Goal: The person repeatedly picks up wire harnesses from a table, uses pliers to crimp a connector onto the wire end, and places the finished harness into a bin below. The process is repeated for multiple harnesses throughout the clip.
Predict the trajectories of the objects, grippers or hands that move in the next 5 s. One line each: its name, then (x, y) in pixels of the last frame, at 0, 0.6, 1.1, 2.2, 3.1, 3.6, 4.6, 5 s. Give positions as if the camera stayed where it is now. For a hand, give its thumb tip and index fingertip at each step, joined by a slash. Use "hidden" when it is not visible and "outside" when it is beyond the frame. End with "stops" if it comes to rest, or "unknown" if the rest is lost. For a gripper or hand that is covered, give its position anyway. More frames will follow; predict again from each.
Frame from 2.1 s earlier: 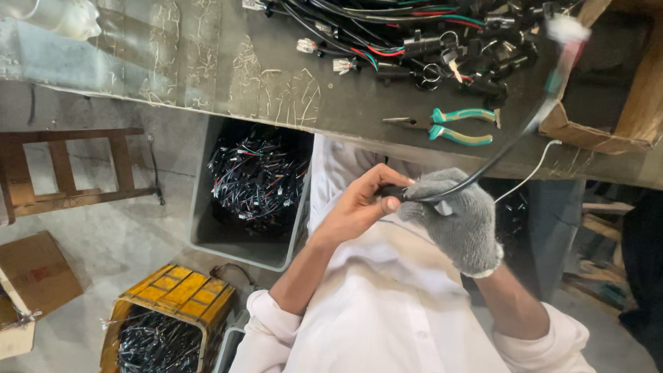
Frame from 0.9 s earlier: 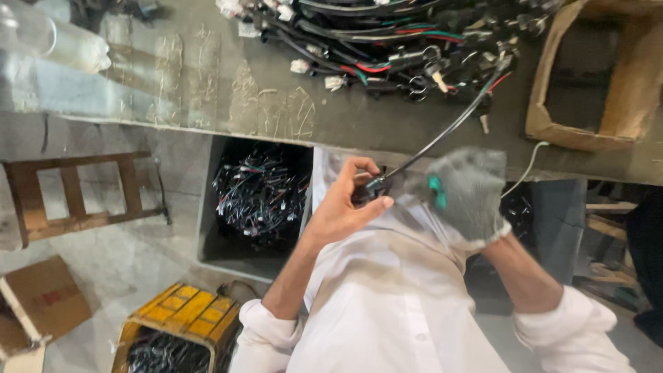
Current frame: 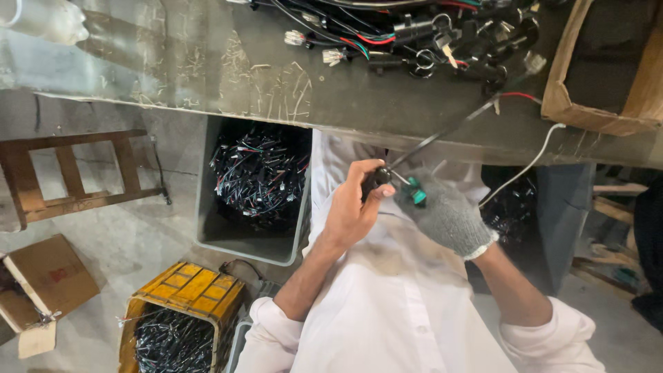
teal-handled needle-nose pliers: (412, 189) (407, 190) (398, 176) (436, 105) (442, 102) stops
black wire harness with key switch: hidden hidden hidden outside (409, 162) (371, 145) (488, 115) (497, 128)
left hand: (389, 187)/(376, 165) (390, 184)/(379, 158) (385, 170)/(371, 151) (362, 20)/outside (366, 144)/(352, 138) (248, 124)/(273, 116) (400, 186)/(408, 171) (416, 183)/(425, 165)
right hand: (401, 201)/(409, 179) (392, 197)/(404, 164) (384, 178)/(390, 162) (410, 118)/(437, 81) (421, 175)/(416, 163) (421, 167)/(417, 155) (408, 192)/(418, 172) (422, 180)/(429, 166)

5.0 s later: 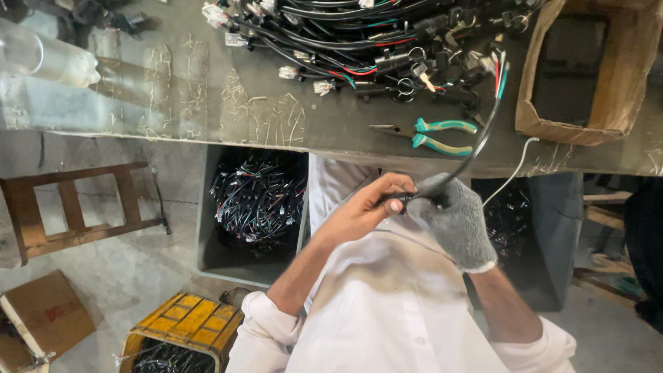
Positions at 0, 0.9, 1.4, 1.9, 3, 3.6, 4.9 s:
teal-handled needle-nose pliers: (422, 133) (423, 153) (403, 198) (408, 200) (401, 197) (394, 202) (420, 128)
black wire harness with key switch: (473, 153) (440, 136) (451, 166) (433, 145) (439, 151) (406, 130) hidden
left hand: (406, 205)/(413, 189) (374, 189)/(374, 166) (383, 212)/(380, 191) (379, 201)/(370, 180) (375, 194)/(382, 186) (358, 199)/(343, 183) (337, 171)/(341, 149)
right hand: (411, 202)/(417, 189) (418, 171)/(432, 141) (393, 209)/(399, 186) (399, 210)/(402, 190) (393, 201)/(399, 188) (382, 213)/(388, 189) (419, 161)/(415, 145)

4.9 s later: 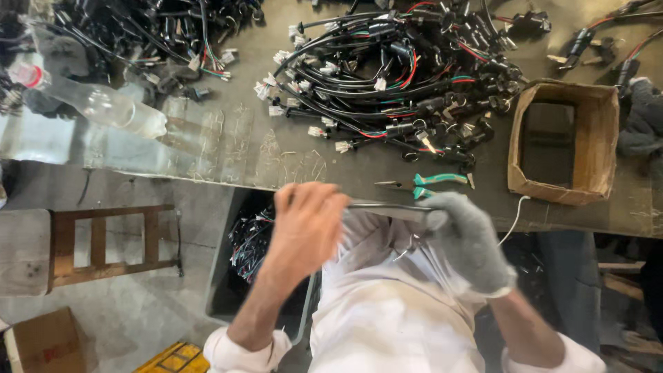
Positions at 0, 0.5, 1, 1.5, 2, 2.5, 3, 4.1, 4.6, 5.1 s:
teal-handled needle-nose pliers: (421, 186) (421, 186) (421, 186) (421, 186) (421, 186) (421, 186) (421, 186) (421, 186) (421, 186) (439, 243)
black wire harness with key switch: (385, 208) (401, 234) (449, 193) (484, 204) (506, 243) (477, 236) (363, 237) (501, 230) (463, 203) (432, 196)
left hand: (347, 218)/(351, 200) (359, 229)/(342, 220) (394, 251)/(394, 227) (402, 259)/(402, 242) (404, 257)/(403, 237) (387, 248)/(390, 232) (289, 189)/(312, 195) (405, 262)/(410, 243) (401, 245)/(408, 233) (393, 251)/(382, 225)
right hand: (416, 214)/(413, 201) (407, 253)/(408, 237) (423, 237)/(418, 230) (432, 242)/(431, 235) (426, 250)/(433, 242) (435, 261)/(423, 267) (397, 270)/(403, 265) (412, 259)/(420, 244) (410, 242)/(417, 233) (414, 239)/(426, 229)

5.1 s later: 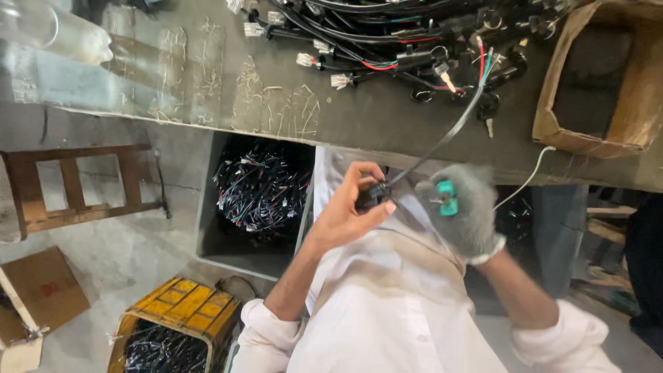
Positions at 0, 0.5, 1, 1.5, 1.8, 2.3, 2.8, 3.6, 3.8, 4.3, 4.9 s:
teal-handled needle-nose pliers: (443, 198) (408, 199) (410, 198) (406, 209) (401, 204) (396, 194) (416, 201) (408, 198) (425, 154) (431, 126) (437, 115)
black wire harness with key switch: (440, 143) (452, 158) (444, 146) (443, 144) (443, 141) (440, 139) (443, 150) (429, 132) (210, 165) hidden hidden
black wire harness with key switch: hidden hidden hidden hidden hidden hidden hidden hidden hidden (384, 29) (417, 142)
left hand: (391, 206)/(380, 176) (391, 219)/(388, 198) (387, 205)/(380, 184) (388, 201)/(379, 177) (378, 191)/(376, 172) (384, 192)/(373, 168) (396, 206)/(388, 185) (374, 200)/(363, 182) (308, 187)/(283, 177) (363, 41)/(364, 18) (378, 141)/(383, 118)
right hand: (415, 192)/(429, 181) (404, 204)/(403, 183) (400, 212)/(405, 189) (395, 218)/(408, 200) (388, 213)/(400, 193) (386, 204)/(387, 180) (405, 210)/(408, 188) (397, 212)/(404, 191) (413, 159)/(422, 132) (413, 138)/(435, 105) (461, 151)/(458, 138)

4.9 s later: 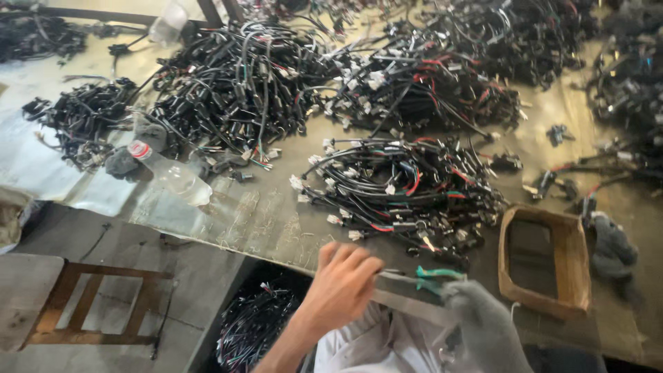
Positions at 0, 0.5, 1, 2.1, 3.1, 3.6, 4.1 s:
teal-handled needle-nose pliers: (424, 278) (424, 278) (424, 278) (424, 278) (419, 275) (428, 327) (408, 347)
black wire harness with key switch: (406, 291) (400, 321) (437, 289) (446, 296) (412, 270) (435, 293) (430, 298)
left hand: (377, 284)/(381, 268) (378, 306)/(366, 300) (392, 331)/(388, 318) (394, 330)/(401, 326) (373, 293)/(379, 290) (396, 340)/(392, 321) (397, 342)/(391, 324)
right hand: (441, 304)/(438, 294) (405, 319)/(403, 310) (415, 317)/(408, 317) (407, 331)/(408, 321) (411, 305)/(431, 272) (411, 318)/(405, 320) (394, 352)/(397, 338)

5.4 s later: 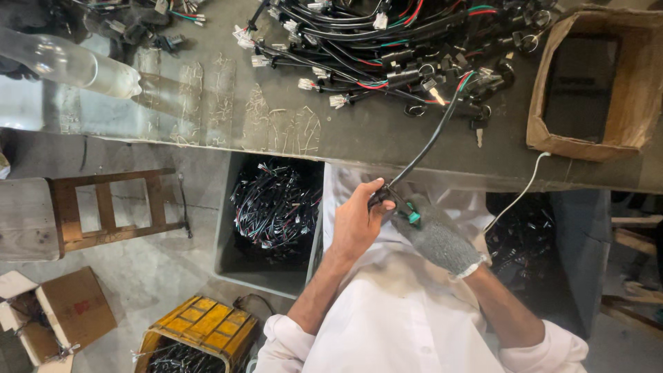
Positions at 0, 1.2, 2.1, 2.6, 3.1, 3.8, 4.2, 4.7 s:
teal-handled needle-nose pliers: (408, 211) (415, 209) (429, 138) (432, 130) stops
black wire harness with key switch: (427, 148) (434, 164) hidden hidden hidden hidden hidden hidden
black wire harness with key switch: hidden hidden hidden (375, 76) (400, 187) (413, 132) (464, 152) (460, 159)
left hand: (386, 201)/(379, 180) (378, 213)/(389, 202) (301, 151)/(288, 136) (310, 74)/(318, 60) (378, 189)/(364, 172) (374, 200)/(373, 185) (386, 197)/(392, 188) (402, 212)/(402, 191)
right hand: (399, 222)/(407, 203) (401, 217)/(405, 200) (404, 147)/(424, 113) (420, 140)/(447, 100) (421, 192)/(414, 179) (424, 177)/(412, 178) (425, 180)/(413, 177) (433, 181)/(421, 180)

